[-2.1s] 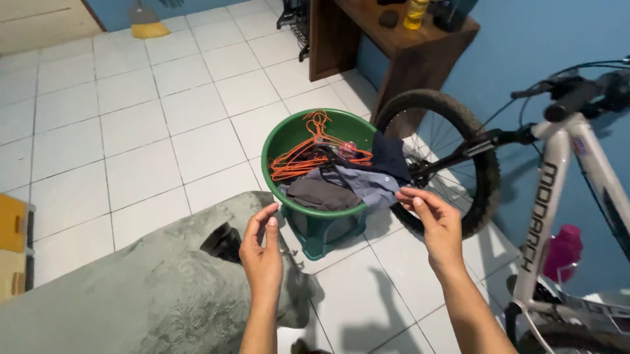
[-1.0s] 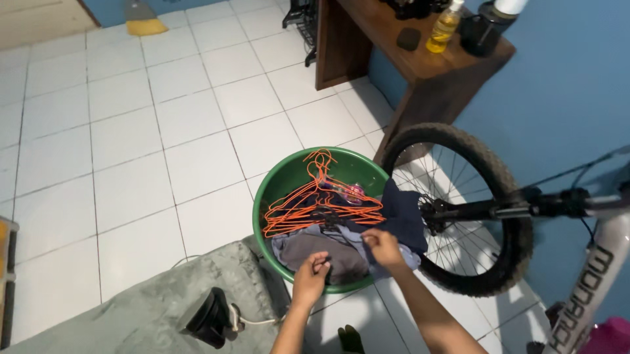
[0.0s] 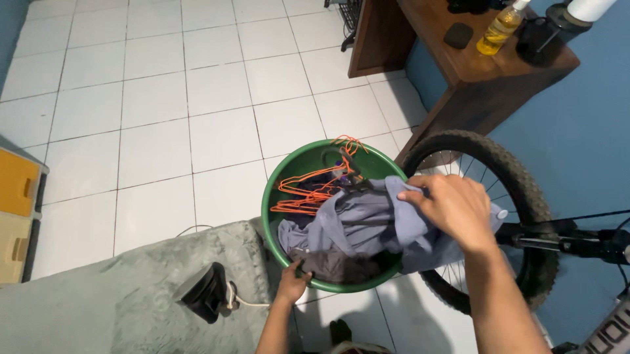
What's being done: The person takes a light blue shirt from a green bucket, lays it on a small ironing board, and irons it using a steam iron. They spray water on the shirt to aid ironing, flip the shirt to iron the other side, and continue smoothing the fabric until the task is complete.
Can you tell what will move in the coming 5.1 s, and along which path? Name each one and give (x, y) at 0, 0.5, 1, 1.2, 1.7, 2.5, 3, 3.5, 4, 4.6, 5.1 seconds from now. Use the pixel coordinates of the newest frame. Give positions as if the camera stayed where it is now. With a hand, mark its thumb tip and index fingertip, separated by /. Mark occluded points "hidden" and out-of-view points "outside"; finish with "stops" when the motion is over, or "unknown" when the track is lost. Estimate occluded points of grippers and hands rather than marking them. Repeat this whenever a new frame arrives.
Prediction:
light blue shirt: (379, 221) (402, 163) (370, 224) (364, 234) (361, 236) (368, 234) (365, 262) (352, 250) (331, 203) (348, 128) (239, 212)
black plastic hanger: (358, 183) (390, 35) (360, 150) (356, 177) (380, 190) (388, 153) (419, 141) (365, 181) (369, 196) (375, 220) (375, 220)
dark gray garment: (335, 265) (347, 278) (347, 278) (347, 278) (347, 278) (347, 278) (347, 278) (347, 278) (347, 278) (347, 278) hidden
left hand: (311, 272)/(299, 259) (323, 227)/(315, 210) (318, 200)/(319, 189) (328, 206)/(301, 187) (252, 197)/(258, 192) (384, 251)/(352, 218) (350, 282)/(343, 267) (331, 235)/(335, 224) (283, 94)/(285, 76) outside outside/(27, 67)
right hand: (398, 196)/(409, 183) (475, 76)/(503, 58) (408, 167)/(412, 160) (406, 186)/(399, 188) (431, 200)/(422, 179) (389, 180)/(384, 178) (429, 152)/(426, 149) (379, 199)/(382, 188) (364, 206)/(368, 161) (414, 104)/(387, 89) (317, 143)/(287, 139)

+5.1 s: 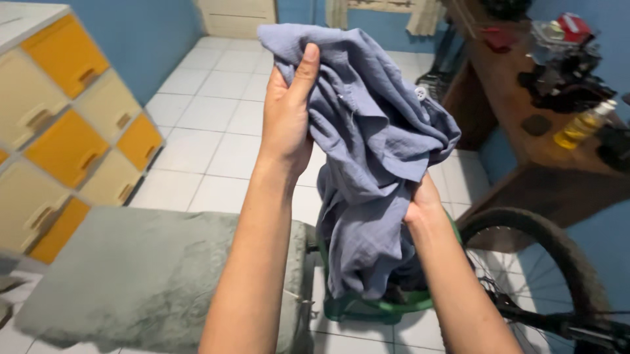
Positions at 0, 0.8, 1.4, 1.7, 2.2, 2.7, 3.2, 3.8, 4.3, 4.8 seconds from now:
light blue shirt: (366, 152) (95, 294) (82, 288) (77, 250) (88, 276) (67, 278) (55, 235) outside (113, 171) (77, 110)
left hand: (309, 51)/(323, 44) outside outside outside (47, 205)/(41, 182) (57, 200)/outside outside outside outside unknown
right hand: (408, 148)/(385, 142) (136, 300)/(140, 282) (90, 237)/(93, 236) (163, 178)/(162, 180) (99, 176)/(91, 165) (36, 178)/(22, 150) (48, 163)/(48, 149) (77, 112)/(78, 111) (134, 61)/(136, 63) (131, 60)/(130, 54)

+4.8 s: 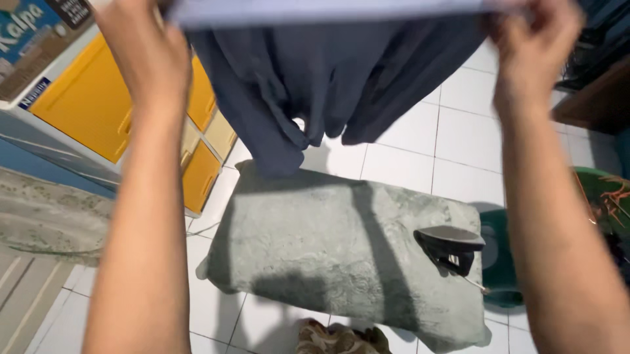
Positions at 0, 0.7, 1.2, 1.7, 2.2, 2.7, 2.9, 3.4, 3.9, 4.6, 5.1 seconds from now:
light blue shirt: (320, 69) (315, 188) (329, 102) (317, 193) (317, 207) (310, 214) stops
black clothes iron: (449, 248) (449, 248) (449, 248) (449, 248) (449, 248) (449, 248) (449, 248) (449, 248) (468, 239) stops
right hand: (500, 16)/(505, 6) (403, 192)/(405, 194) (446, 63)/(453, 67) (402, 231)/(400, 228) (386, 268)/(385, 252) (380, 269)/(397, 250) (385, 277)/(403, 258) (446, 273)/(477, 279) (457, 258)/(470, 254) (455, 260)/(465, 259) (465, 258)/(472, 254)

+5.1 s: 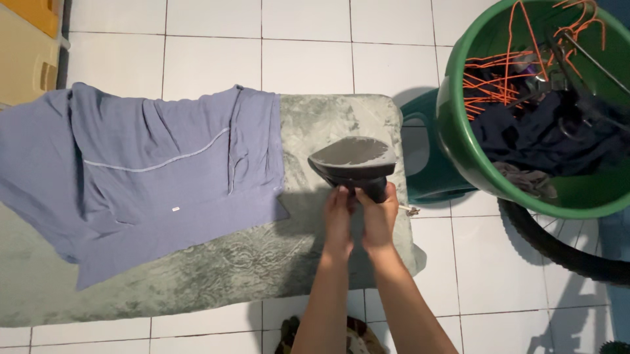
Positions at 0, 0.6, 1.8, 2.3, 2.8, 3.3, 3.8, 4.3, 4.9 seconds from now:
black plastic hanger: (586, 88) (586, 88) (586, 88) (586, 88) (586, 88) (524, 120) (488, 148) (495, 148) (537, 132)
spray bottle with purple nozzle: (534, 75) (534, 75) (534, 75) (534, 75) (534, 75) (534, 75) (558, 107) outside outside
left hand: (342, 188)/(351, 187) (343, 173)/(356, 177) (338, 231)/(340, 221) (409, 207)/(412, 195) (563, 121)/(570, 109) (566, 107)/(585, 86) (530, 121)/(534, 108) (530, 121)/(534, 98) (582, 112)/(576, 109)
right hand: (358, 189)/(367, 182) (362, 174)/(364, 172) (342, 198)/(355, 190) (430, 197)/(440, 181) (569, 131)/(575, 118) (531, 120)/(527, 120) (538, 121)/(558, 99) (610, 99)/(627, 98) outside

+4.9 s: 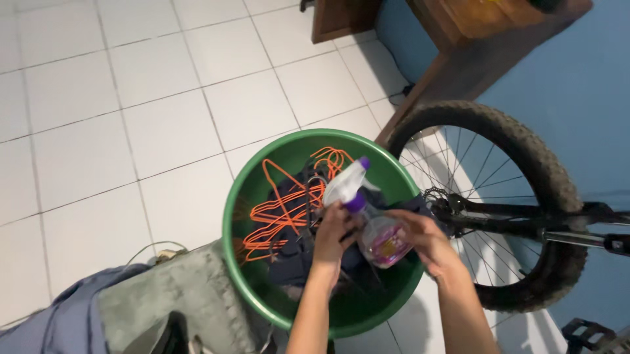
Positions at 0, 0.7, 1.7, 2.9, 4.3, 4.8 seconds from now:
spray bottle with purple nozzle: (374, 224) outside outside outside (260, 350) (243, 313)
left hand: (337, 215)/(345, 204) outside outside outside outside outside
right hand: (400, 236)/(388, 214) outside outside outside (282, 310)/(296, 281) (270, 293)/(260, 269)

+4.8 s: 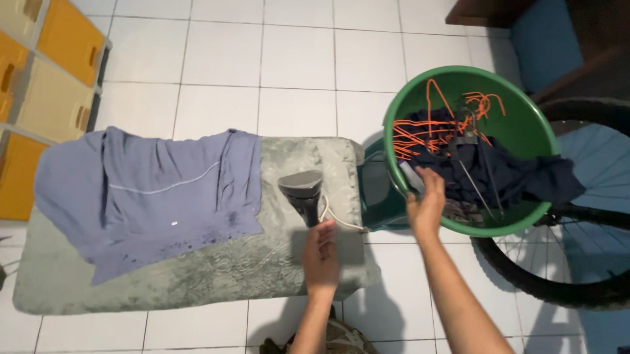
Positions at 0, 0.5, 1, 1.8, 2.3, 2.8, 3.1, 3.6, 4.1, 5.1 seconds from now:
black clothes iron: (302, 195) (298, 202) (230, 195) (208, 217) (177, 238) (115, 247) (120, 246) (138, 255) (112, 260) (109, 251)
spray bottle with purple nozzle: (418, 187) (406, 186) (406, 186) hidden hidden hidden hidden hidden hidden hidden
left hand: (329, 246)/(332, 224) (284, 256)/(280, 237) (194, 298)/(186, 287) (134, 265)/(104, 268) (122, 263)/(100, 270) (119, 269)/(99, 278) (116, 276)/(94, 286) (104, 284)/(79, 289) (104, 286)/(83, 288) (112, 274)/(113, 280)
right hand: (409, 196)/(417, 170) (302, 237)/(305, 219) (247, 205)/(259, 192) (207, 224)/(221, 203) (182, 248)/(191, 223) (111, 252)/(124, 231) (119, 252)/(132, 229) (145, 262)/(155, 235) (110, 263)/(124, 241) (106, 254)/(118, 233)

